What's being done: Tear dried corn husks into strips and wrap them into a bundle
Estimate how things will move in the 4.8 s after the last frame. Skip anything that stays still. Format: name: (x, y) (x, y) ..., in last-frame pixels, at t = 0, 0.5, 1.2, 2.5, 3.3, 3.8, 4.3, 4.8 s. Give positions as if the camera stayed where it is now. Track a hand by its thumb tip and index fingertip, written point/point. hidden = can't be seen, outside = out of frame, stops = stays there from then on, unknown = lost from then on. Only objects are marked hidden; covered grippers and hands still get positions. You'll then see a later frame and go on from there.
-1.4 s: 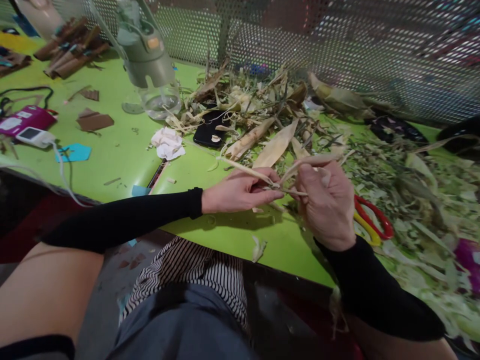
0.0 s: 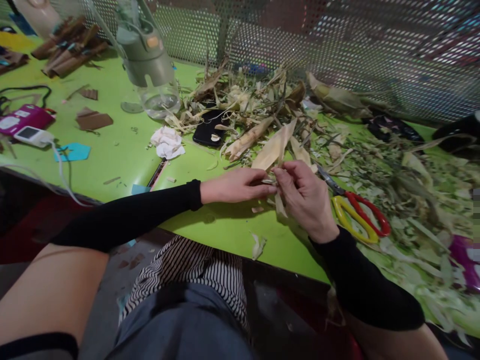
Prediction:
bundle of dried corn husk strips: (275, 180) (275, 182) (278, 176) (279, 172) (266, 172) (271, 173) (271, 176) (270, 166)
left hand: (278, 189)/(264, 190) (279, 183)/(271, 190) (279, 177)/(266, 190) (281, 172)/(274, 176) (270, 175)/(266, 174) (277, 171)/(274, 172) (275, 176)/(278, 179) (270, 164)/(275, 161)
right hand: (271, 169)/(274, 176) (276, 167)/(277, 174) (284, 160)/(284, 169) (279, 164)/(283, 185) (268, 169)/(270, 186) (274, 166)/(273, 180) (276, 167)/(279, 176) (259, 176)/(262, 188)

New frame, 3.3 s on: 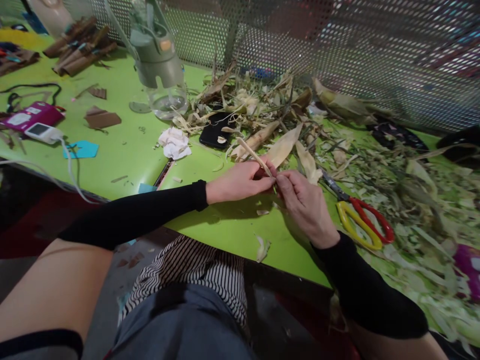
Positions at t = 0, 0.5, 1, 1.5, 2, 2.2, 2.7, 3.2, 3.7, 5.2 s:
left hand: (276, 179)/(272, 178) (283, 175)/(280, 176) (281, 180)/(283, 183) (276, 167)/(281, 165) (275, 174)/(277, 170) (275, 174)/(277, 171) (273, 174)/(277, 171) (271, 180)/(273, 182) (276, 180)/(271, 187) (278, 190)/(275, 193)
right hand: (275, 173)/(275, 189) (281, 170)/(279, 184) (283, 171)/(285, 180) (265, 179)/(268, 191) (268, 187)/(273, 197) (268, 191)/(274, 202) (280, 172)/(280, 180) (272, 178)/(276, 183) (271, 179)/(274, 182) (281, 175)/(294, 167)

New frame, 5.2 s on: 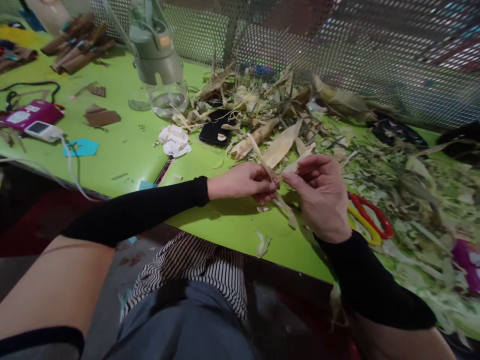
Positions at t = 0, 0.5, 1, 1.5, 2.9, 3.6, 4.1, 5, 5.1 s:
bundle of dried corn husk strips: (275, 181) (276, 169) (279, 171) (275, 165) (272, 164) (275, 166) stops
left hand: (279, 187)/(276, 189) (273, 166)/(277, 172) (276, 173)/(280, 170) (276, 171)/(280, 161) (269, 156)/(274, 156) (278, 167)/(279, 161) (275, 169)/(278, 166) (278, 169)/(280, 165) (279, 167)/(280, 163)
right hand: (282, 172)/(295, 163) (286, 164)/(286, 161) (283, 169)/(288, 174) (255, 186)/(253, 188) (277, 169)/(260, 189) (263, 177)/(260, 182) (261, 178)/(257, 185) (260, 180)/(258, 181) (263, 178)/(262, 181)

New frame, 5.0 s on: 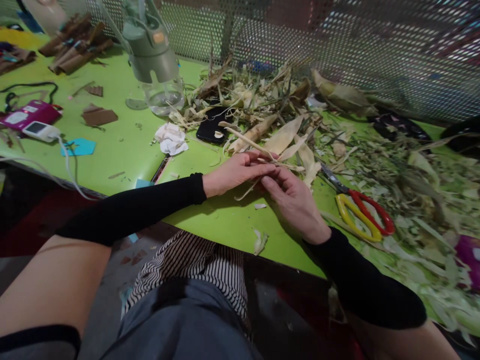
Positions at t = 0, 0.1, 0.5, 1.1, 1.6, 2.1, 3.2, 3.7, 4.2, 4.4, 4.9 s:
left hand: (275, 166)/(277, 161) (275, 163)/(277, 159) (272, 162)/(274, 159) (275, 164)/(273, 163) (267, 159)/(270, 157) (274, 166)/(275, 163) (266, 178)/(268, 176) (273, 167)/(271, 169) (275, 165)/(272, 169) (275, 167)/(276, 171) (275, 171)/(271, 179)
right hand: (256, 176)/(255, 177) (259, 174)/(259, 178) (260, 183)/(257, 186) (276, 169)/(277, 175) (284, 164)/(288, 159) (264, 180)/(259, 179) (270, 172)/(272, 175) (277, 169)/(276, 164) (272, 169)/(274, 169) (273, 167)/(272, 168) (275, 170)/(266, 169)

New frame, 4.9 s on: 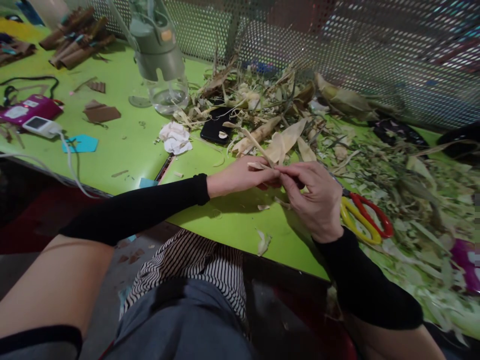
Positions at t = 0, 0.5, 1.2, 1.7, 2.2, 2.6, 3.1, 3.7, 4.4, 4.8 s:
bundle of dried corn husk strips: (275, 169) (279, 175) (272, 178) (270, 176) (273, 175) (272, 175) (272, 175) (274, 178) (275, 181) (279, 177)
left hand: (279, 173)/(275, 181) (276, 182)/(282, 188) (278, 182)/(280, 188) (278, 177)/(279, 186) (274, 174)/(276, 182) (272, 175)/(276, 182) (277, 178)/(276, 182) (274, 178)/(275, 180) (271, 187)/(279, 184) (279, 179)/(281, 177)
right hand: (279, 172)/(270, 170) (282, 174)/(278, 172) (276, 180)/(270, 184) (274, 179)/(272, 184) (278, 178)/(275, 181) (274, 179)/(272, 180) (274, 180)/(271, 181) (278, 183)/(271, 183) (282, 185)/(280, 189) (284, 179)/(284, 185)

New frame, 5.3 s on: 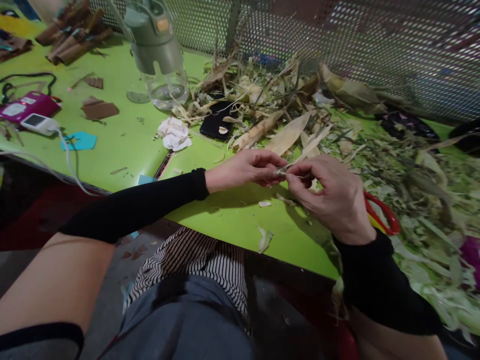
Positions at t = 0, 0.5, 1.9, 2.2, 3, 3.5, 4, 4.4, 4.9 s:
bundle of dried corn husk strips: (284, 171) (280, 176) (281, 175) (281, 169) (282, 171) (283, 172) (286, 183) (286, 169) (284, 162)
left hand: (283, 172)/(287, 169) (279, 177)/(285, 175) (280, 178)/(286, 178) (278, 173)/(284, 172) (286, 174)/(287, 174) (289, 176)/(286, 182) (292, 196)/(287, 195) (297, 171)/(281, 175) (295, 161)/(282, 165)
right hand: (289, 173)/(289, 180) (284, 178)/(285, 184) (289, 167)/(284, 167) (295, 163)/(291, 159) (288, 167)/(282, 166) (287, 165)/(284, 164) (284, 164)/(283, 167) (298, 162)/(306, 157) (293, 168)/(296, 190)

